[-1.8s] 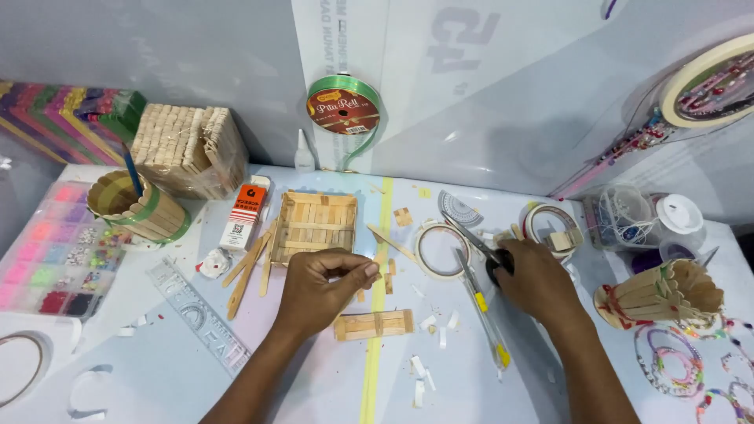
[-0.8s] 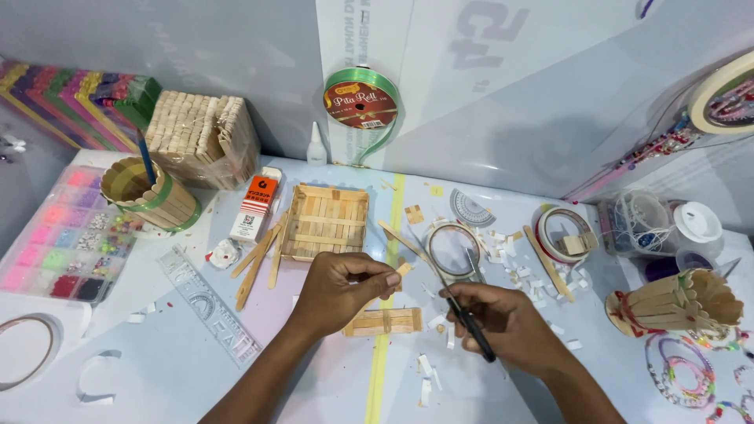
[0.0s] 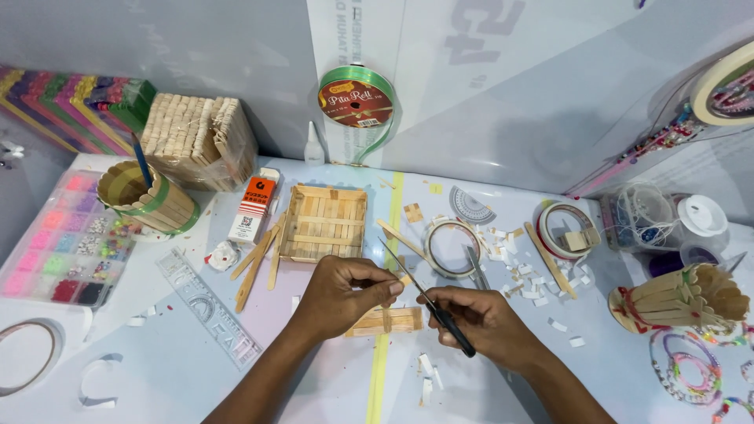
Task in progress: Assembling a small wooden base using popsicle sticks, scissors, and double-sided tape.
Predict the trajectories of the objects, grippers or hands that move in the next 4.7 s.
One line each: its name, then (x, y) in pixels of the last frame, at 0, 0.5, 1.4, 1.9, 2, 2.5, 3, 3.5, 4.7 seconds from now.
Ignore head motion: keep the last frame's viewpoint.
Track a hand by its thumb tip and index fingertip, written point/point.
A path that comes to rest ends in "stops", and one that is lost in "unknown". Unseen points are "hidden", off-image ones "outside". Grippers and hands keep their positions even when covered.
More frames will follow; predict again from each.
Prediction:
black-handled scissors: (431, 303) (431, 304) (431, 306) (432, 303) (441, 295) (482, 246) (490, 250) (499, 255) (499, 255)
wooden popsicle stick: (404, 281) (405, 282) (405, 285) (406, 283) (407, 281) (399, 270) (403, 273) (391, 292) (409, 273)
left hand: (401, 287)/(402, 291) (402, 289)/(402, 294) (403, 290)/(405, 291) (403, 287)/(405, 293) (403, 286)/(405, 288) (396, 277)/(402, 278) (400, 280)/(406, 280) (401, 271)/(404, 259) (405, 277)/(410, 263)
right hand: (436, 336)/(421, 297) (437, 338)/(424, 296) (436, 339)/(425, 298) (445, 334)/(430, 299) (441, 325)/(433, 287) (486, 277)/(496, 248) (510, 280)/(508, 254) (412, 285)/(407, 272) (420, 281)/(425, 288)

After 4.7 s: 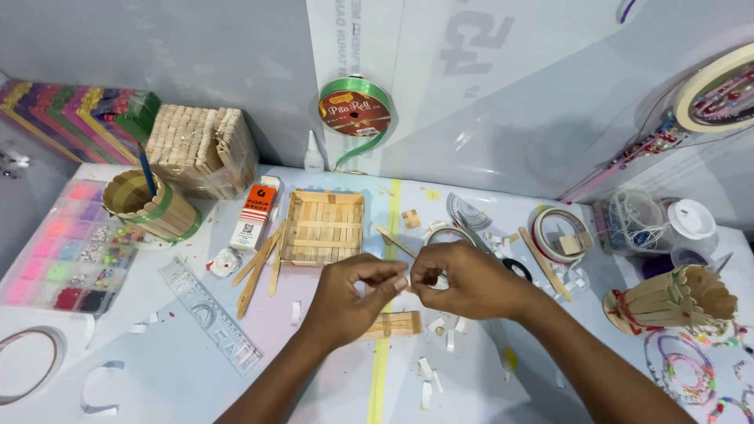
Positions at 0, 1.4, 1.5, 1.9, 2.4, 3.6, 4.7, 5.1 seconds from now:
black-handled scissors: (496, 257) (485, 251) (497, 245) (470, 289) (414, 296) (414, 308) (412, 315) (411, 319)
wooden popsicle stick: (408, 278) (398, 230) (396, 228) (395, 221) (425, 251) (431, 275) (427, 285) (425, 291)
left hand: (403, 281)/(409, 268) (362, 250)/(368, 250) (361, 251)/(367, 251) (359, 245)/(364, 243) (388, 270)/(392, 273) (399, 285)/(400, 285) (401, 292)/(401, 295) (396, 298)/(398, 300)
right hand: (418, 285)/(423, 292) (497, 282)/(499, 254) (500, 274)/(506, 244) (469, 321)/(463, 291) (424, 321)/(422, 303) (417, 329)/(404, 315) (417, 335)/(402, 326) (418, 338)/(399, 331)

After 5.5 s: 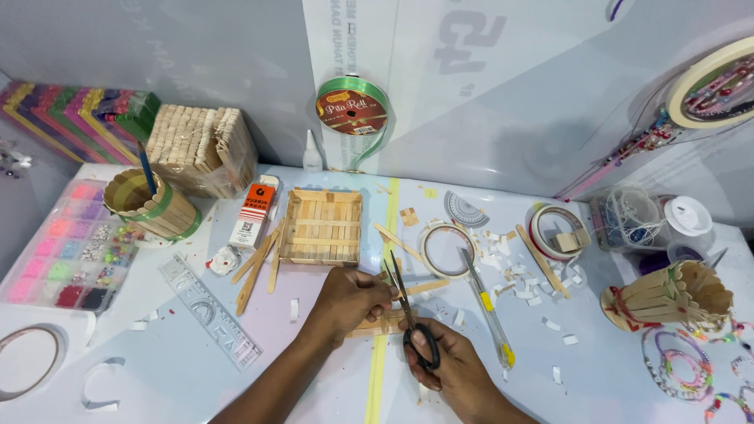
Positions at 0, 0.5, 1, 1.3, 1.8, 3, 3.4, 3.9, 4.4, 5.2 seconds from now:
black-handled scissors: (409, 314) (422, 298) (514, 244) (514, 245) (499, 249) (496, 266) stops
wooden popsicle stick: (421, 287) (414, 287) (414, 287) (414, 287) (414, 287) (399, 291) (436, 273) (402, 282) (417, 276) (425, 284)
left hand: (394, 295)/(396, 297) (389, 276)/(392, 280) (388, 269)/(390, 266) (383, 262)/(387, 253) (387, 271)/(392, 267) (379, 279)/(382, 273) (371, 270)/(374, 266) (383, 283)/(387, 280) (358, 241)/(361, 235) (361, 322)/(369, 303)
right hand: (415, 333)/(398, 330) (422, 326)/(411, 305) (509, 262)/(501, 252) (504, 266)/(503, 252) (489, 273)/(491, 253) (416, 289)/(408, 283) (427, 278)/(420, 276) (401, 293)/(390, 275) (418, 278)/(408, 269) (419, 281)/(408, 270)

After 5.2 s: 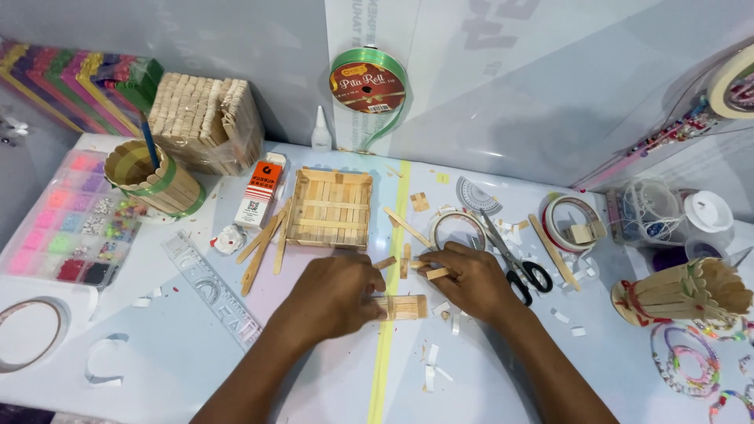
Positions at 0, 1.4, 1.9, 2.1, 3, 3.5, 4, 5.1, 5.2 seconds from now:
flat popsicle-stick panel: (395, 307) (402, 286) (396, 295) (390, 298) (380, 317) stops
left hand: (371, 310)/(379, 291) (379, 292)/(387, 289) (372, 296)/(378, 294) (365, 305)/(368, 299) (358, 315)/(363, 313) (359, 302)/(369, 286) (362, 303)/(368, 276) (371, 302)/(382, 265) (371, 302)/(381, 266)

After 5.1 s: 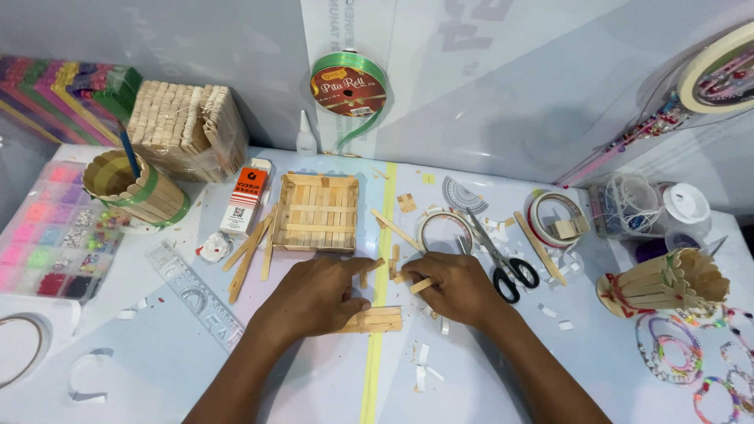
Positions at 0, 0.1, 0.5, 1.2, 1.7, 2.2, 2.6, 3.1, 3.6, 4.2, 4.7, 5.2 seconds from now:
wooden popsicle stick: (422, 285) (419, 286) (412, 283) (400, 263) (402, 241) (393, 230) (395, 230) (403, 255) (407, 251) (404, 252) (402, 260) (405, 265)
left hand: (359, 304)/(369, 267) (359, 304)/(368, 268) (355, 302)/(362, 273) (386, 261)/(390, 258) (368, 245)/(369, 247) (359, 235)/(358, 240) (360, 240)/(361, 242) (377, 258)/(380, 261) (378, 253)/(380, 261) (378, 255)/(381, 261) (382, 259)/(386, 264) (391, 262)/(398, 267)
right hand: (414, 274)/(404, 273) (412, 273)/(399, 270) (407, 269)/(394, 260) (416, 269)/(397, 254) (439, 242)/(423, 240) (410, 279)/(404, 276) (413, 281)/(403, 280) (425, 256)/(416, 251) (440, 249)/(429, 241) (428, 252)/(421, 236) (414, 261)/(406, 254) (414, 268)/(408, 260)

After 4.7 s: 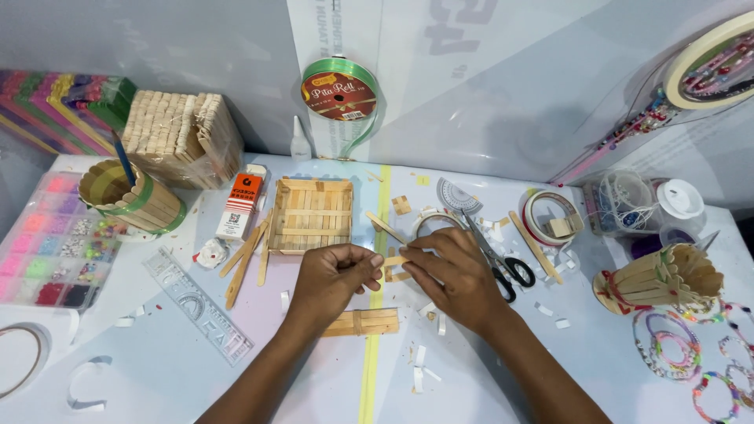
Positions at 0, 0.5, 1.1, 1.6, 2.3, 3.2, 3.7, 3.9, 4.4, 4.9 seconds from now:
wooden popsicle stick: (395, 260) (398, 266) (399, 277) (401, 279) (404, 274) (417, 268) (423, 273) (428, 276) (402, 250) (396, 243)
left hand: (375, 260)/(380, 265) (384, 262)/(392, 268) (392, 273)/(400, 279) (391, 277)/(401, 281) (398, 279)/(402, 274) (390, 268)/(392, 268) (394, 279)/(395, 273) (408, 286)/(410, 281) (374, 261)/(379, 260) (369, 258)/(374, 255)
right hand: (407, 261)/(398, 255) (407, 268)/(400, 260) (404, 279)/(397, 272) (407, 280)/(400, 275) (408, 275)/(402, 269) (411, 276)/(404, 253) (419, 282)/(414, 281) (408, 282)/(406, 281) (492, 267)/(489, 259) (499, 282)/(508, 255)

